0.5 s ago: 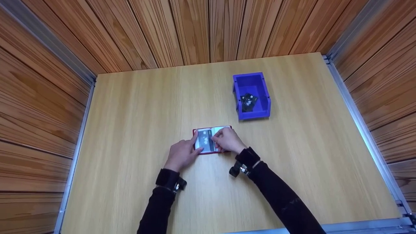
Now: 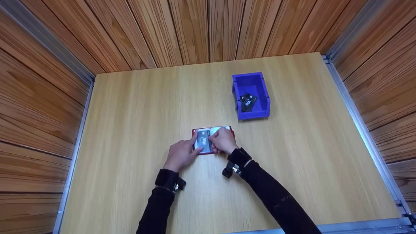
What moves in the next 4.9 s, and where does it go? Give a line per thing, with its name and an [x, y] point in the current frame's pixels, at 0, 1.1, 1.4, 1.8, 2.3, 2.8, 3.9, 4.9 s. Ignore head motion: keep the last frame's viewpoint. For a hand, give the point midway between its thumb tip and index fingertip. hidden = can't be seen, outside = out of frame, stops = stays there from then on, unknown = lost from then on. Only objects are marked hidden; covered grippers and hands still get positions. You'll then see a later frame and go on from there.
dark gray VIP card: [204, 141] [210, 140] [215, 138] [218, 138] [232, 113] [248, 93] [250, 99] [247, 103]
right hand: [213, 142] [219, 140] [224, 138] [228, 138] [241, 113] [258, 93] [261, 100] [259, 104]

